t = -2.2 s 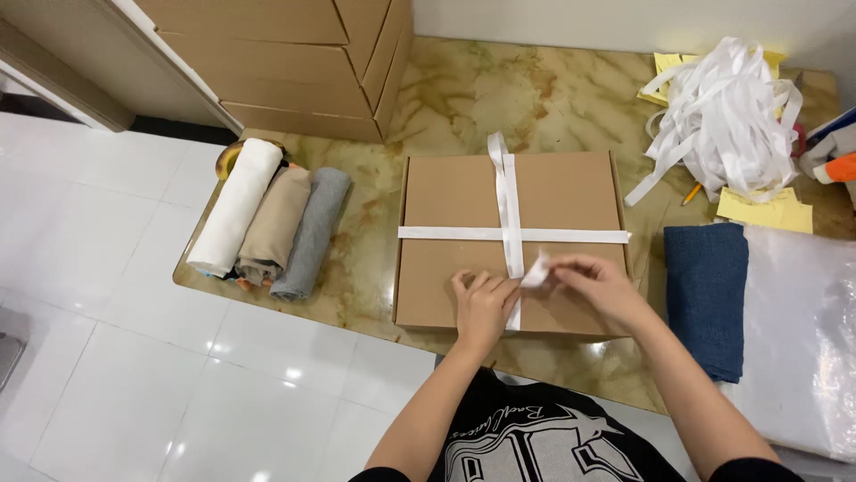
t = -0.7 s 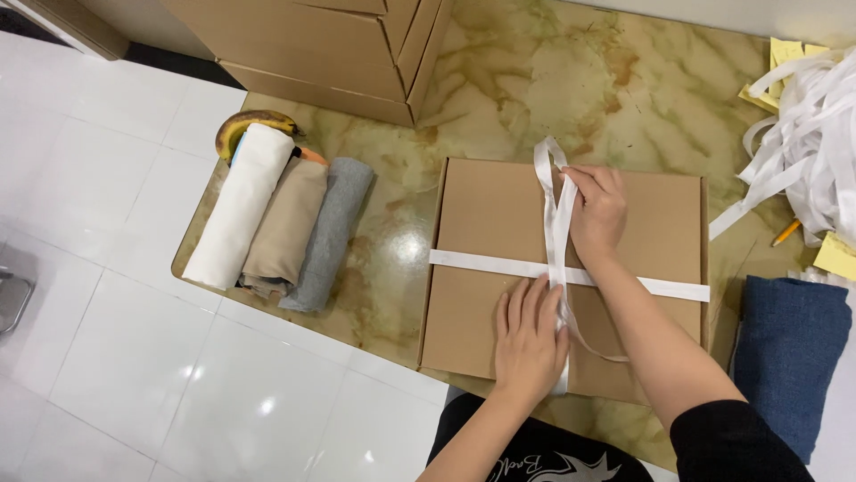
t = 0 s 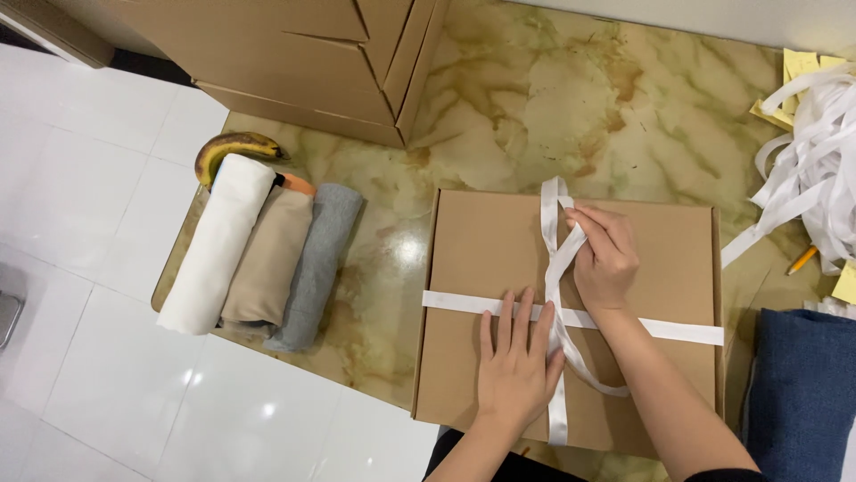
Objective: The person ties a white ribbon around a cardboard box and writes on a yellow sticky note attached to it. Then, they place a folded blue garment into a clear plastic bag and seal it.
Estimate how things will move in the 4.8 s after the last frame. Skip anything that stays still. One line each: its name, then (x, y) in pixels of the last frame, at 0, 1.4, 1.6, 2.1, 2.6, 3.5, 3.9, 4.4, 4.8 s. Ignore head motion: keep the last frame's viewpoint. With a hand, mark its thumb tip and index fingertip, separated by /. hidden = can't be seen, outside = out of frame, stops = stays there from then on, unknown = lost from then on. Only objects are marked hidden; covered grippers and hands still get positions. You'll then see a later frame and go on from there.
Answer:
white ribbon: (555, 301) (578, 344) (571, 339) (566, 330) (563, 313) (566, 302) stops
left hand: (561, 347)/(549, 304) (551, 342)/(568, 305) (550, 344)/(577, 320) (551, 349)/(576, 327) (538, 346)/(565, 314) (547, 343)/(570, 309) (549, 336)/(553, 302) (546, 332)/(551, 298) (554, 329)/(555, 298)
right hand: (580, 217)/(568, 212) (582, 470)/(580, 463) outside/(564, 471) (640, 359)/(635, 332) (586, 198)/(583, 194) (586, 129)/(579, 124) (586, 199)/(564, 172) (562, 205)/(551, 190) (579, 200)/(561, 193)

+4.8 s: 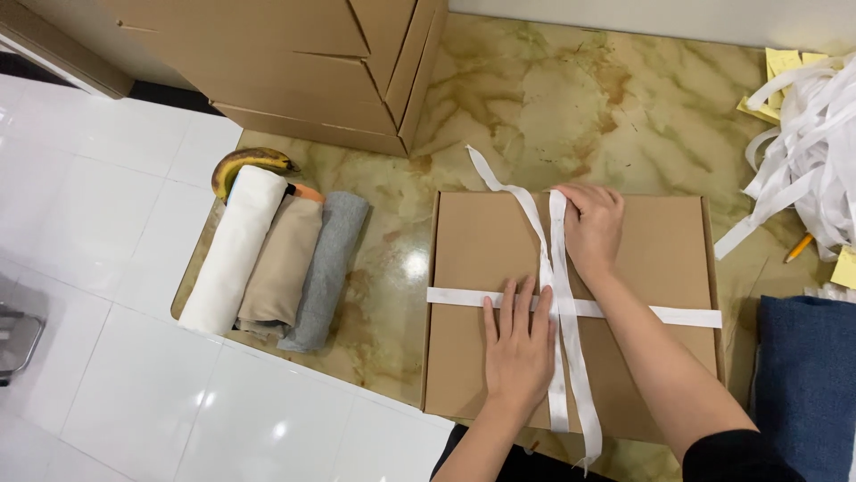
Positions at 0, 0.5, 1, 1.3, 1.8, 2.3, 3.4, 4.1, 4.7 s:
white ribbon: (558, 297) (559, 302) (563, 311) (569, 312) (570, 309) (576, 317) (571, 325) (556, 327) (551, 323)
left hand: (548, 319)/(547, 289) (551, 327)/(547, 292) (549, 323)/(534, 289) (550, 318)/(542, 290) (557, 307)/(549, 293) (570, 292)/(559, 286) (563, 290)/(554, 290) (555, 291)/(537, 257) (553, 295)/(546, 256)
right hand: (569, 197)/(551, 192) (577, 198)/(559, 193) (586, 263)/(602, 235) (583, 364)/(571, 358) (591, 403)/(579, 404) (594, 416)/(582, 422) (589, 429)/(578, 444) (662, 371)/(654, 365) (617, 235)/(608, 236)

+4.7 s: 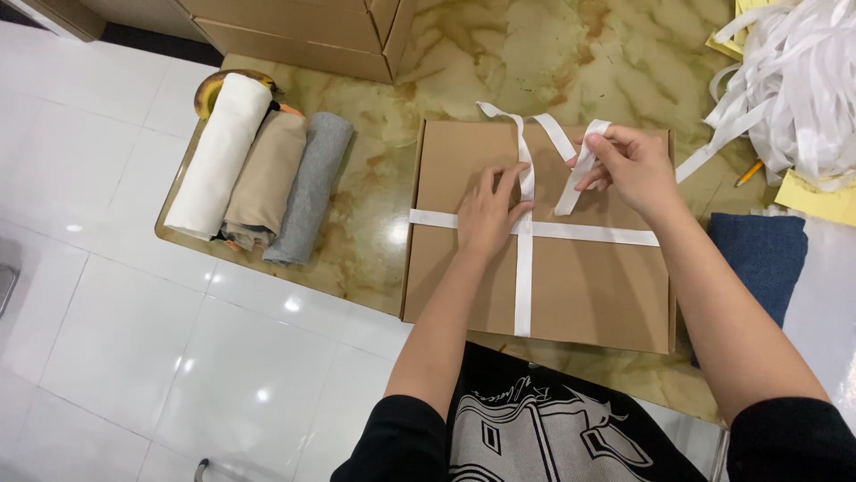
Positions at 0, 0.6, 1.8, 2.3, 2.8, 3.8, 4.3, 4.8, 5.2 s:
white ribbon: (526, 228) (527, 225) (543, 229) (532, 237) (543, 252) (539, 247) (534, 228) (534, 235) (525, 226)
left hand: (529, 205)/(523, 166) (525, 204)/(529, 178) (538, 243)/(535, 241) (535, 287)/(531, 279) (514, 324)/(512, 291) (520, 319)/(516, 285) (520, 319)/(515, 286) (519, 305)/(512, 284) (510, 287)/(507, 280)
right hand: (588, 136)/(580, 139) (598, 120)/(587, 139) (571, 194)/(585, 177) (560, 294)/(553, 291) (579, 342)/(577, 341) (541, 379)/(545, 389) (526, 383)/(533, 381) (558, 254)/(552, 244) (520, 205)/(533, 178)

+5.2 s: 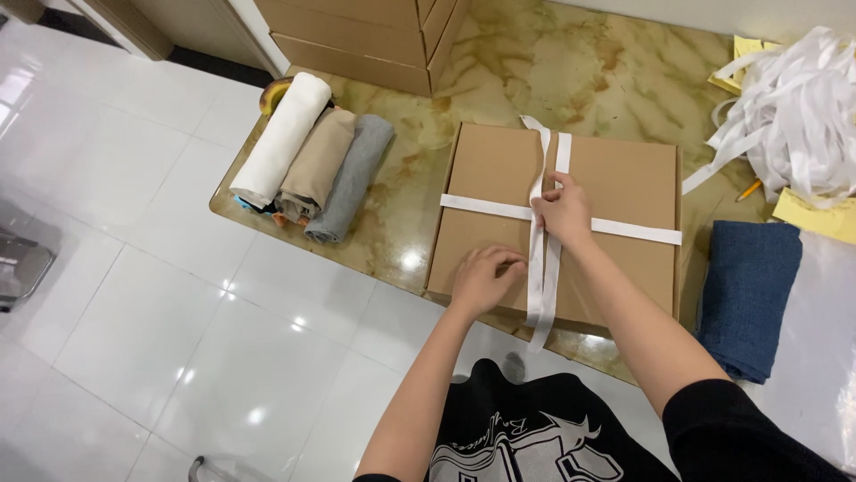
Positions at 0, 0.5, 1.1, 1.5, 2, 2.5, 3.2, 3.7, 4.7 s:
white ribbon: (542, 221) (539, 224) (547, 233) (551, 237) (557, 223) (553, 226) (553, 230) (553, 222) (554, 209)
left hand: (526, 262)/(523, 260) (539, 214)/(537, 230) (533, 289)/(529, 286) (520, 228)/(519, 229) (537, 229)/(546, 197) (527, 222)/(533, 197) (515, 253)/(537, 239) (521, 222)/(537, 218) (567, 135)/(554, 115)
right hand: (538, 200)/(551, 179) (539, 274)/(539, 268) (540, 248)/(556, 228) (541, 276)/(538, 268) (548, 258)/(545, 248) (543, 270)/(543, 248) (536, 279)/(539, 255) (539, 256)/(546, 236) (561, 152)/(564, 159)

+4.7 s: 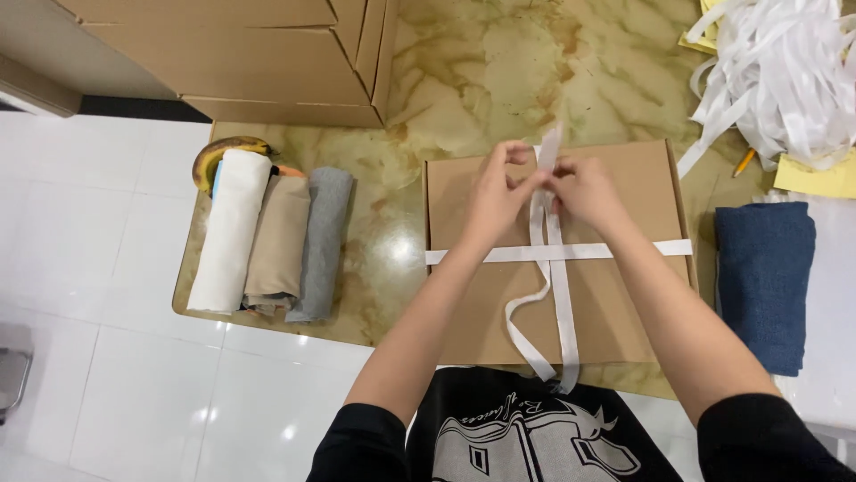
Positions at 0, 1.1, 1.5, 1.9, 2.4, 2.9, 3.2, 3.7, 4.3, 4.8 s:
left hand: (546, 174)/(526, 150) (549, 216)/(540, 231) (549, 202)/(547, 200) (548, 252)/(529, 231) (539, 245)/(537, 242) (530, 250)/(529, 246) (527, 252)/(526, 247) (533, 238)/(533, 242) (536, 239)/(538, 245) (530, 228)/(527, 224)
right hand: (539, 177)/(543, 182) (551, 103)/(547, 100) (543, 223)/(551, 209) (539, 230)/(543, 224) (573, 273)/(583, 269) (582, 252)/(588, 246) (562, 200)/(569, 152) (540, 145)/(535, 144) (557, 149)/(549, 146) (564, 233)/(573, 232)

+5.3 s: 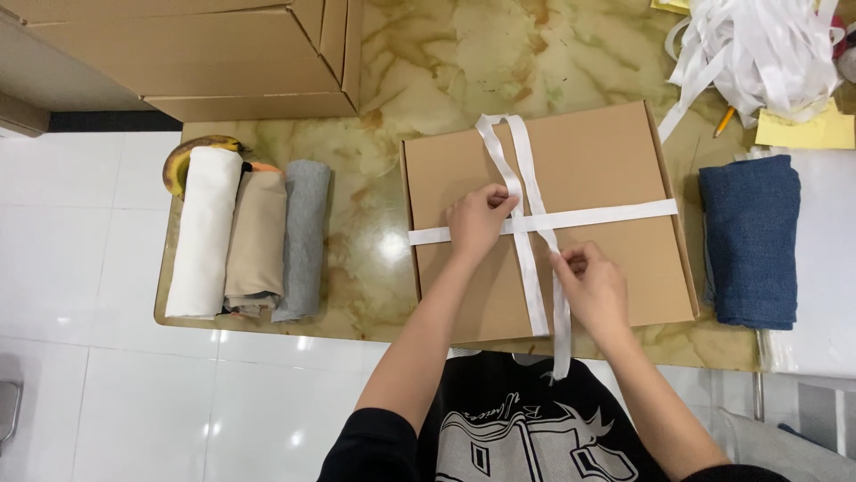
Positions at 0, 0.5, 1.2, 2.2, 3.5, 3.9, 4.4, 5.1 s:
white ribbon: (528, 222) (533, 221) (535, 221) (553, 204) (535, 226) (532, 241) stops
left hand: (516, 200)/(512, 197) (527, 194)/(522, 192) (526, 190)/(520, 191) (574, 241)/(577, 237) (569, 239)/(572, 237) (529, 258)/(512, 249) (529, 260)/(520, 261) (520, 242)/(510, 242)
right hand: (552, 257)/(564, 259) (548, 257)/(544, 270) (533, 277)/(532, 297) (556, 263)/(555, 274) (589, 241)/(586, 236) (588, 242)/(585, 237) (598, 246)/(591, 247) (609, 239)/(598, 250)

